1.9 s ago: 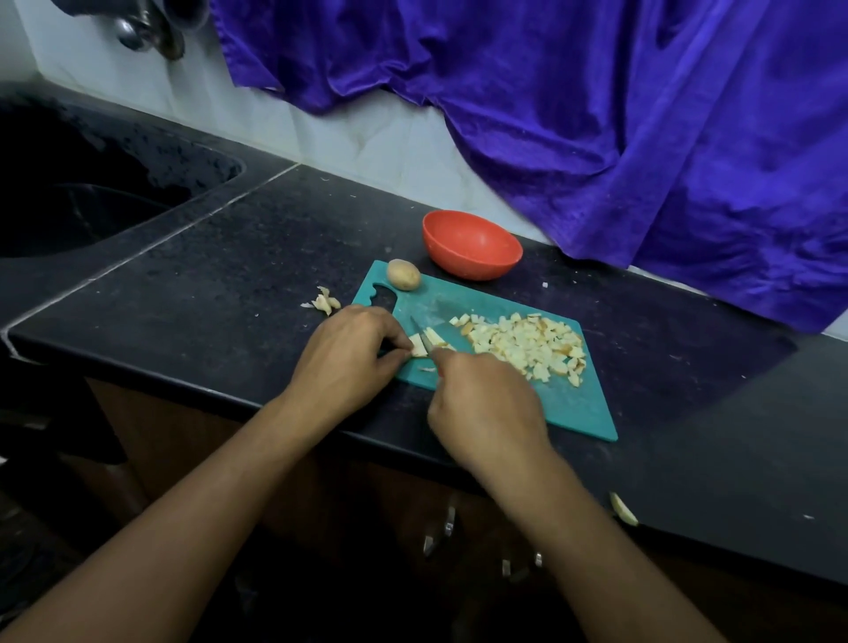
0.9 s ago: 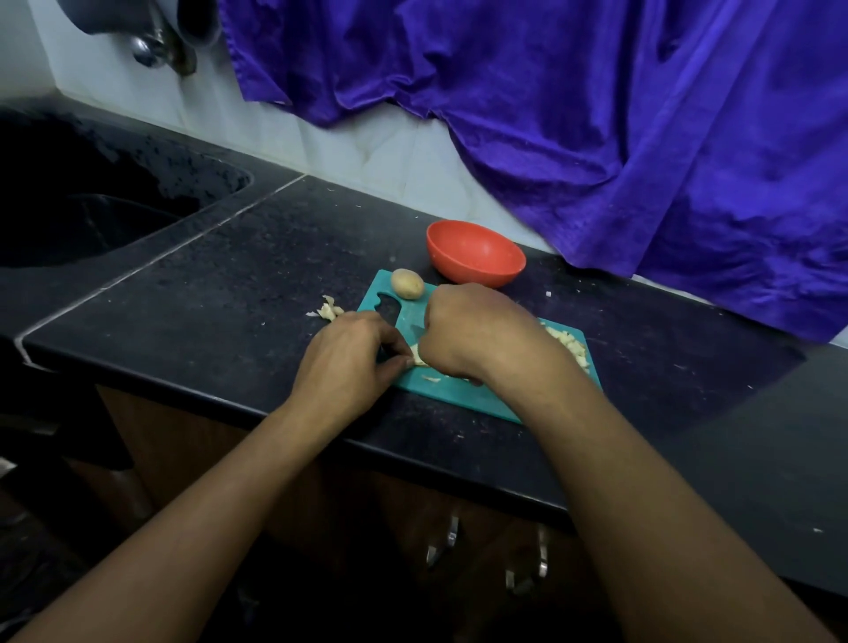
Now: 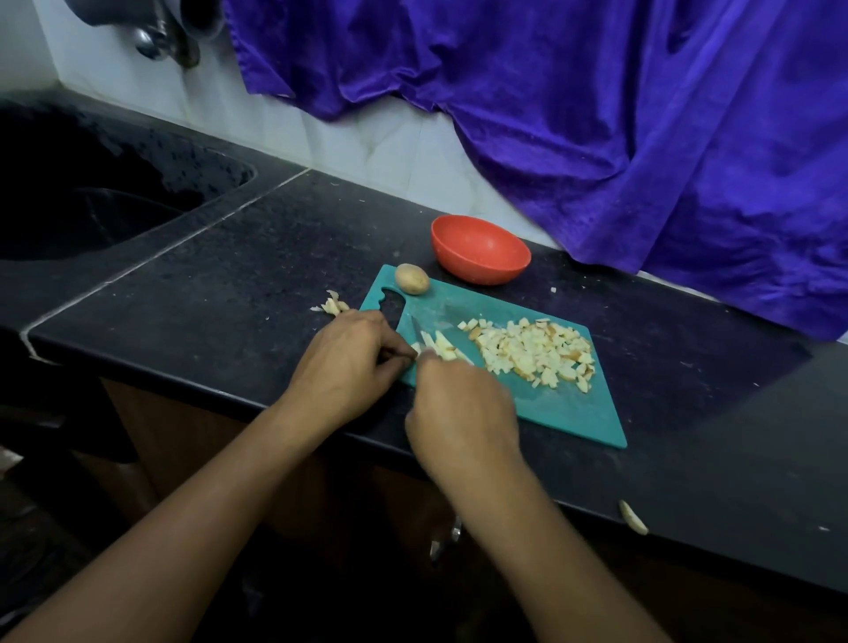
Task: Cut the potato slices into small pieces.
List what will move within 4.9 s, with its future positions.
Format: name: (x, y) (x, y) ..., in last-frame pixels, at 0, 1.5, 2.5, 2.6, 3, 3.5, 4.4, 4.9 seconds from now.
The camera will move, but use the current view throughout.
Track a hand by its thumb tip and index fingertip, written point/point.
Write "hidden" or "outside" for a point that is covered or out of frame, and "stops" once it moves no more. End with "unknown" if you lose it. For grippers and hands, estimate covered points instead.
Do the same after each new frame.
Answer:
small knife with orange handle: (427, 350) (514, 341) (533, 342) (532, 341) (529, 340) (632, 339) (665, 395) (565, 343)
bunch of potato slices: (427, 347) (436, 349) (457, 344) (458, 342) (467, 348) stops
thin potato strip: (633, 518) (633, 518) (633, 518) (633, 518) (633, 518) (633, 518) (604, 461) (478, 344)
left hand: (406, 356)/(418, 352) (436, 366)/(420, 322) (475, 371)/(469, 342) (472, 366)/(470, 341) (503, 370)/(499, 341) (567, 435)/(567, 414) (623, 478)/(614, 466) (482, 346)/(488, 343)
right hand: (425, 388)/(426, 351) (522, 357)/(522, 322) (536, 357)/(541, 324) (534, 357)/(540, 323) (531, 358)/(535, 324) (640, 352)/(634, 325) (677, 409)/(672, 378) (564, 362)/(570, 328)

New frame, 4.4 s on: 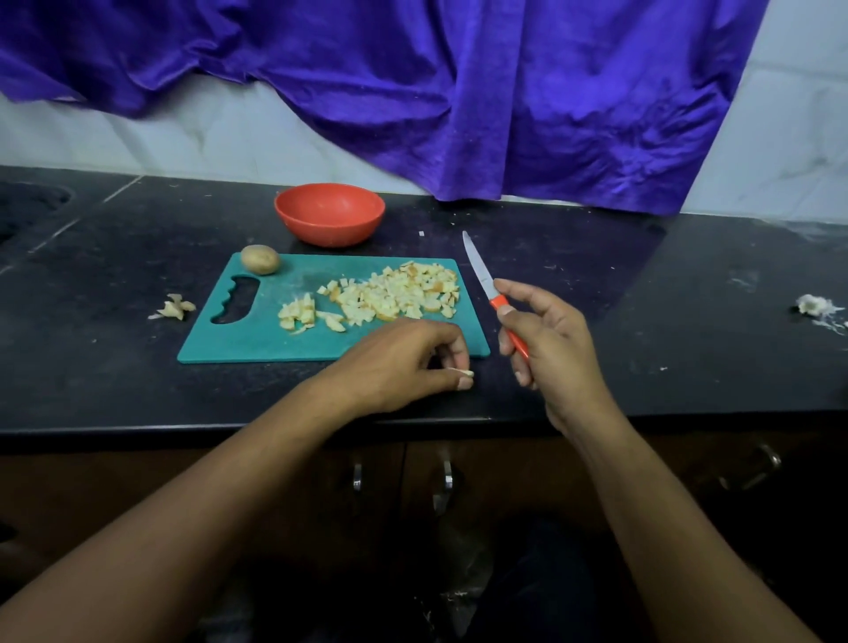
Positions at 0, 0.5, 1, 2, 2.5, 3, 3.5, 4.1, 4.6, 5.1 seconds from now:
small knife with orange handle: (494, 296) (404, 276) (402, 284) (401, 285) (403, 285) (403, 285) (401, 285) (401, 286) (351, 318) (322, 322)
bunch of potato slices: (299, 313) (299, 313) (299, 313) (299, 300) (307, 301) (287, 307) (285, 311) (281, 307) (286, 311) (278, 311)
thin potato strip: (460, 371) (329, 301) hidden hidden hidden hidden hidden hidden hidden hidden
left hand: (475, 380)/(465, 373) (331, 303)/(335, 298) (298, 287)/(312, 265) (331, 317)/(323, 292) (346, 312)/(329, 291) (328, 326)/(326, 314) (331, 330)/(327, 321) (320, 319)/(301, 284) (306, 326)/(297, 296) (304, 323)/(300, 278)
right hand: (506, 305)/(498, 279) (408, 294)/(404, 261) (408, 298)/(403, 265) (407, 297)/(403, 265) (409, 298)/(405, 265) (408, 298)/(404, 265) (408, 297)/(402, 265) (407, 298)/(401, 266) (356, 327)/(349, 297) (326, 326)/(315, 302)

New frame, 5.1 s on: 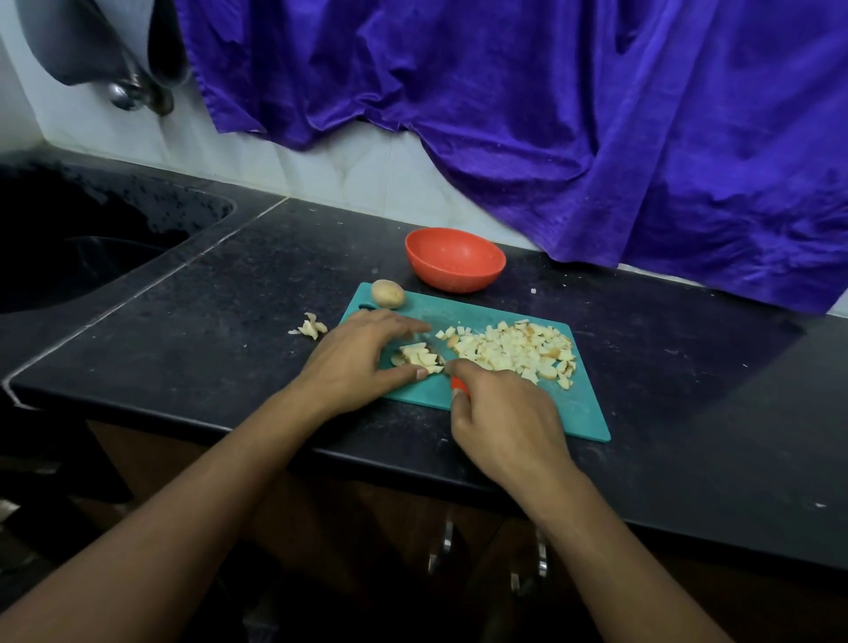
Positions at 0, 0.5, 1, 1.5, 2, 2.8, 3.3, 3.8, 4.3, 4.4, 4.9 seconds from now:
small knife with orange handle: (449, 373) (450, 353) (438, 354) (432, 362) (455, 382) (466, 371) (442, 354) (429, 353) (449, 375) (452, 375) (438, 366)
left hand: (427, 367)/(429, 322) (430, 365)/(431, 345) (422, 368)/(416, 363) (423, 368)/(419, 365) (422, 368)/(417, 365) (420, 367)/(422, 350) (420, 371)/(418, 363) (418, 367)/(413, 369) (416, 370)/(416, 367) (413, 369)/(416, 367) (428, 366)/(430, 355)
right hand: (455, 378)/(444, 350) (457, 353)/(443, 337) (446, 352)/(429, 338) (445, 381)/(429, 342) (469, 396)/(453, 361) (474, 375)/(463, 355) (454, 356)/(434, 336) (436, 354)/(422, 344) (455, 376)/(442, 356) (458, 377)/(446, 359) (450, 383)/(434, 347)

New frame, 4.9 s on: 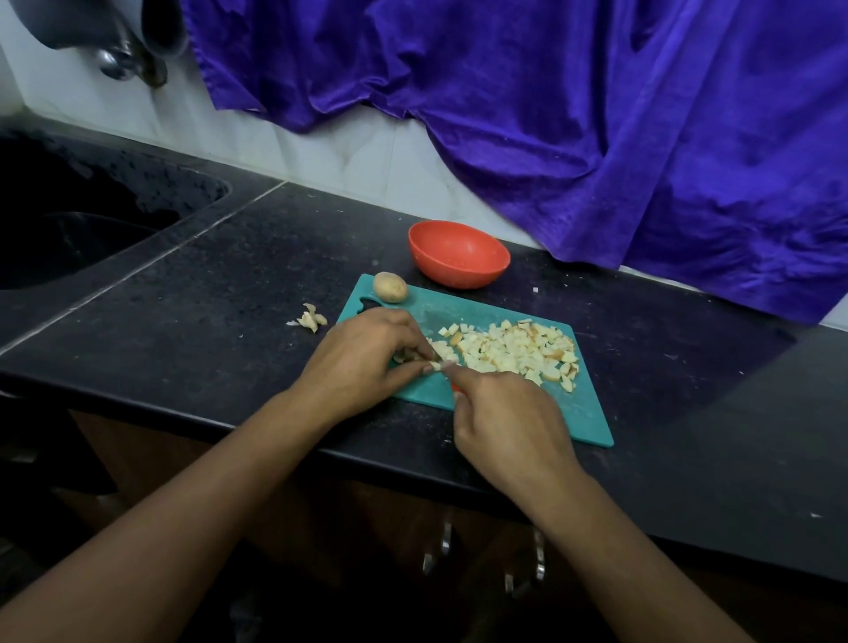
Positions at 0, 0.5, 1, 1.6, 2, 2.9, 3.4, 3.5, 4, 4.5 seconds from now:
small knife with orange handle: (444, 365) (450, 377) (439, 361) (471, 363) (461, 352) (431, 356) (455, 371) (457, 362) (428, 353) (432, 370)
left hand: (432, 364)/(434, 352) (436, 359)/(437, 344) (431, 361)/(434, 352) (433, 360)/(433, 339) (420, 367)/(419, 355) (422, 361)/(422, 356) (417, 362)/(421, 355) stops
right hand: (456, 383)/(439, 345) (455, 381)/(442, 344) (449, 383)/(437, 335) (481, 368)/(470, 346) (470, 359)/(454, 334) (447, 386)/(429, 336) (460, 370)/(449, 350) (464, 362)/(451, 339) (440, 358)/(416, 342) (443, 382)/(424, 344)

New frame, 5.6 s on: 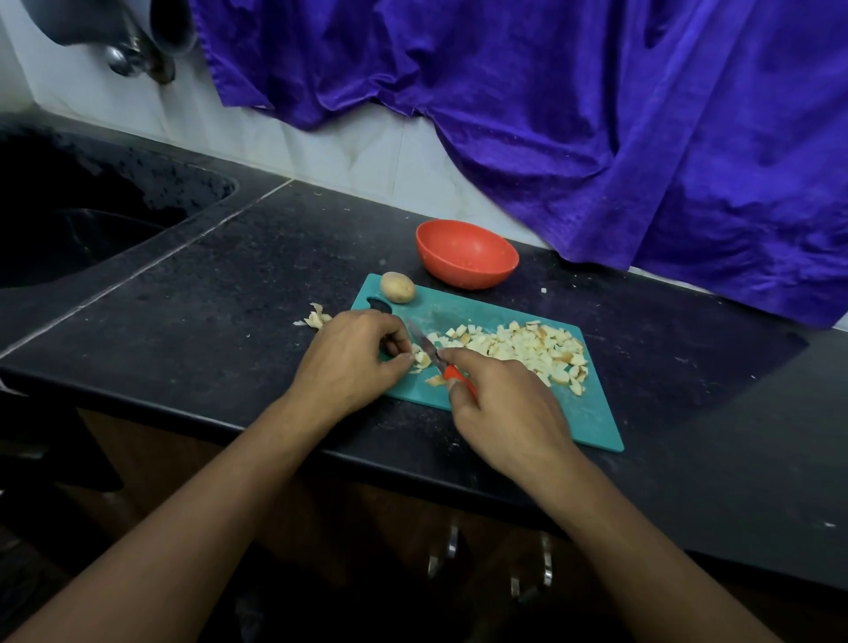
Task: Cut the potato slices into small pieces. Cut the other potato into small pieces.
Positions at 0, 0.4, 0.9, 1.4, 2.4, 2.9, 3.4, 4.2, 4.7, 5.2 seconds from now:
small knife with orange handle: (443, 365) (435, 358) (428, 363) (461, 378) (503, 355) (536, 360) (565, 354) (563, 358) (526, 373) (507, 378)
small whole potato: (398, 288) (398, 288) (398, 288) (398, 288) (398, 288) (398, 288) (398, 288) (403, 285) (420, 307) (414, 305)
left hand: (412, 355)/(407, 353) (411, 355)/(407, 354) (409, 357)/(407, 360) (421, 360)/(419, 352) (397, 339)/(405, 334) (488, 343)/(473, 337) (497, 323)/(488, 311) (394, 292)/(405, 274) (434, 314)/(431, 289) (427, 308)/(423, 286)
right hand: (452, 369)/(437, 334) (448, 370)/(432, 331) (444, 382)/(430, 338) (473, 379)/(457, 362) (514, 368)/(500, 335) (548, 381)/(541, 347) (573, 372)/(573, 344) (571, 370)/(569, 348) (539, 388)/(529, 362) (527, 388)/(509, 369)

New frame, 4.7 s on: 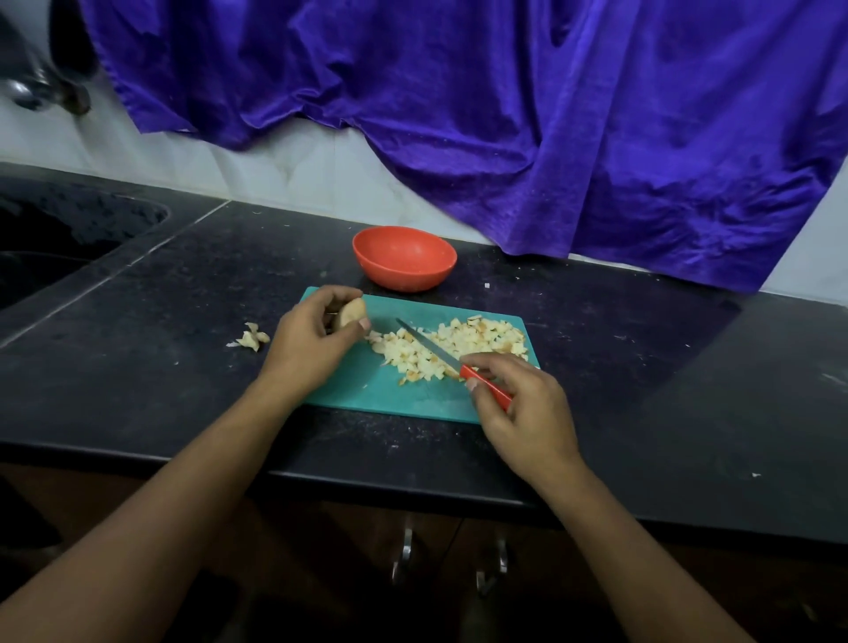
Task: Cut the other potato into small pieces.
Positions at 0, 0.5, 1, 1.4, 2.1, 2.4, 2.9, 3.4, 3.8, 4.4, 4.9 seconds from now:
small knife with orange handle: (460, 367) (444, 374) (455, 335) (423, 356) (470, 392) (473, 360) (473, 338) (448, 351) (420, 344) (439, 370) (442, 369)
small whole potato: (350, 314) (344, 313) (347, 317) (348, 319) (352, 322) (351, 321) (364, 339) (367, 345) (376, 352) stops
pile of diced potato: (448, 346) (443, 343) (442, 336) (453, 331) (457, 339) (450, 329) (442, 325) stops
left hand: (366, 320)/(362, 296) (359, 315)/(355, 294) (365, 322)/(361, 299) (368, 323)/(361, 300) (369, 326)/(363, 299) (370, 327)/(364, 300) (382, 355)/(384, 316) (379, 366)/(372, 319) (384, 371)/(381, 327) stops
right hand: (473, 380)/(462, 356) (464, 382)/(444, 365) (468, 343)/(454, 328) (437, 355)/(424, 339) (488, 402)/(470, 385) (487, 368)/(474, 356) (486, 352)/(473, 335) (451, 357)/(440, 350) (427, 344)/(427, 362) (446, 376)/(458, 386) (449, 376)/(464, 394)

